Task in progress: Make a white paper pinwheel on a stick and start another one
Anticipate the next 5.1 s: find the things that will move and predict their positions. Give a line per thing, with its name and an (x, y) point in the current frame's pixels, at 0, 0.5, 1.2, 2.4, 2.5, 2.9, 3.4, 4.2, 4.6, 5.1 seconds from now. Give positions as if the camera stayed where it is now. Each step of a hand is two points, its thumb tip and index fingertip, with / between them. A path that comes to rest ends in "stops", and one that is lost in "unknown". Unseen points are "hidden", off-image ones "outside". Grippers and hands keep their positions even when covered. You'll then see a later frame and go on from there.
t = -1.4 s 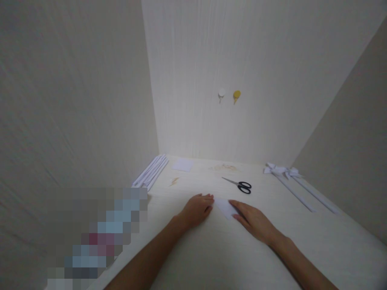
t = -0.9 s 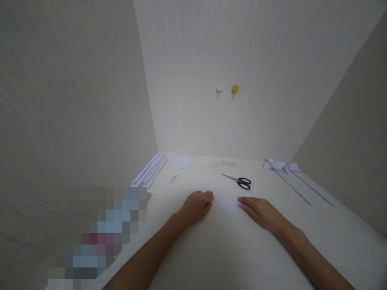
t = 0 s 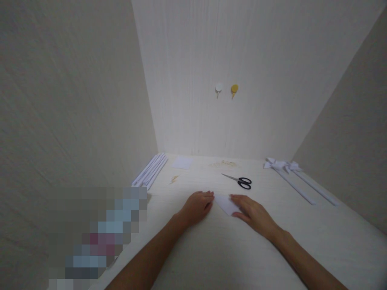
folded white paper square: (228, 203) (226, 203) (230, 205) (229, 207) (230, 207) (232, 210) (232, 204) (235, 206) (232, 201) (231, 200)
left hand: (212, 204)/(217, 200) (211, 204)/(217, 195) (226, 225)/(228, 214) (225, 228)/(228, 206) (225, 230)/(230, 204) (230, 241)/(234, 221) (237, 231)/(231, 206) (243, 249)/(245, 220) (232, 231)/(235, 211) (229, 227)/(232, 208)
right hand: (235, 213)/(231, 200) (236, 207)/(229, 201) (240, 202)/(233, 193) (241, 211)/(233, 208) (240, 211)/(234, 210) (239, 205)/(239, 205) (242, 199)/(238, 196) (247, 197)/(241, 195) (245, 205)/(235, 202) (242, 212)/(231, 208)

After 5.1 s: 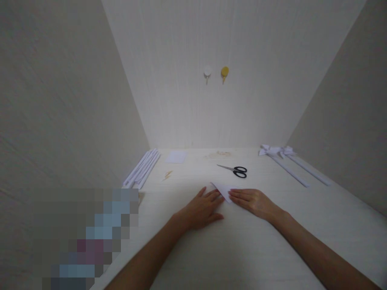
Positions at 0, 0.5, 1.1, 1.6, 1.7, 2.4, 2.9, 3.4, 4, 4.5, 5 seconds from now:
left hand: (225, 219)/(227, 199) (225, 222)/(228, 205) (224, 223)/(229, 205) (224, 222)/(228, 205) (224, 222)/(228, 205) (230, 215)/(227, 196) (232, 213)/(230, 195) (232, 213)/(229, 197) (226, 209)/(222, 192) (228, 219)/(227, 205) (225, 215)/(227, 206)
right hand: (238, 202)/(227, 199) (237, 203)/(227, 201) (237, 204)/(228, 200) (236, 204)/(227, 200) (236, 204)/(226, 201) (239, 203)/(225, 201) (238, 202)/(225, 197) (233, 199)/(226, 188) (242, 194)/(241, 190) (235, 196)/(230, 187) (231, 202)/(223, 194)

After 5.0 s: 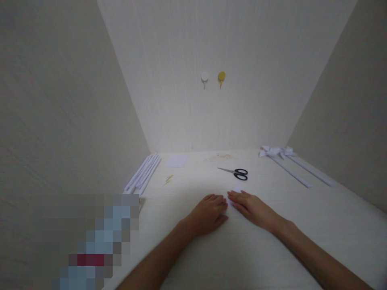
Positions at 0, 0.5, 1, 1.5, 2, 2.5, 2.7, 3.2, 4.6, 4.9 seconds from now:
left hand: (227, 219)/(229, 210) (227, 219)/(229, 210) (228, 219)/(228, 210) (224, 211)/(224, 196) (220, 207)/(219, 199) (219, 207)/(217, 202) (217, 206)/(213, 204) (213, 204)/(206, 206) (216, 207)/(216, 193) unknown
right hand: (233, 205)/(225, 197) (238, 196)/(233, 189) (241, 191)/(239, 183) (230, 205)/(222, 197) (231, 204)/(224, 197) (235, 201)/(228, 196) (236, 200)/(230, 195) (238, 200)/(231, 195) (234, 208)/(230, 205) (235, 209)/(233, 207)

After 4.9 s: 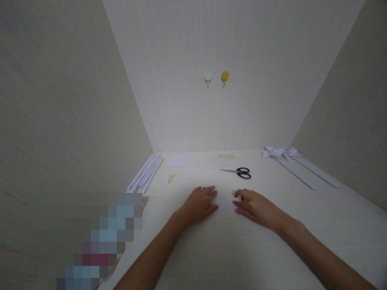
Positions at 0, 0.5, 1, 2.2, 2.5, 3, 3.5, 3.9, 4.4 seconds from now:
folded white paper square: (226, 201) (226, 202) (227, 201) (222, 203) (219, 206) (220, 217) (228, 191) (216, 186) (210, 180)
right hand: (238, 210)/(235, 208) (243, 214)/(245, 216) (243, 213)/(245, 216) (229, 209)/(227, 201) (229, 214)/(224, 205) (227, 211)/(227, 212) (230, 198)/(230, 198) (232, 196)/(234, 199) (242, 175)/(242, 174)

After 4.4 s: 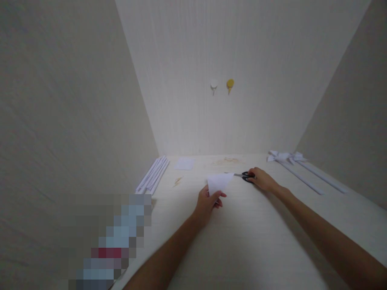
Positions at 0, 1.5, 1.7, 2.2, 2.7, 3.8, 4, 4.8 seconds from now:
black-handled scissors: (243, 176) (248, 206) (247, 209) stops
right hand: (248, 178)/(248, 177) (249, 213)/(262, 221) (248, 218)/(263, 222) stops

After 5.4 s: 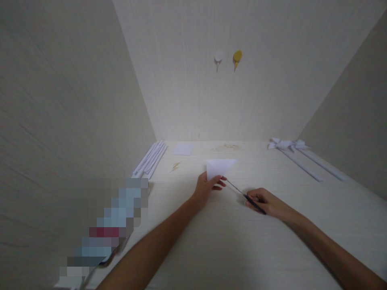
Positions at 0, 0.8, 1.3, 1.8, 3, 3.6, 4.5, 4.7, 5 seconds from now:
folded white paper square: (218, 168) (217, 168) (218, 167) (218, 167) (216, 167) (212, 165) (210, 165) (215, 170) (228, 182)
black-handled scissors: (244, 195) (245, 195) (244, 195) (245, 195) (245, 196) (244, 174) (235, 168) stops
left hand: (221, 176)/(222, 176) (221, 175)/(222, 176) (221, 175)/(222, 176) (221, 176)/(222, 176) (219, 174)/(220, 175) (217, 175)/(217, 176) (215, 174)/(215, 177) (219, 179)/(219, 180) (228, 190)/(229, 191)
right hand: (243, 205)/(258, 205) (243, 206)/(259, 206) (243, 206)/(258, 206) (244, 205)/(259, 206) (243, 206)/(259, 206) (249, 178)/(252, 179) (242, 169)/(239, 171) (230, 175)/(228, 174) (240, 173)/(240, 184)

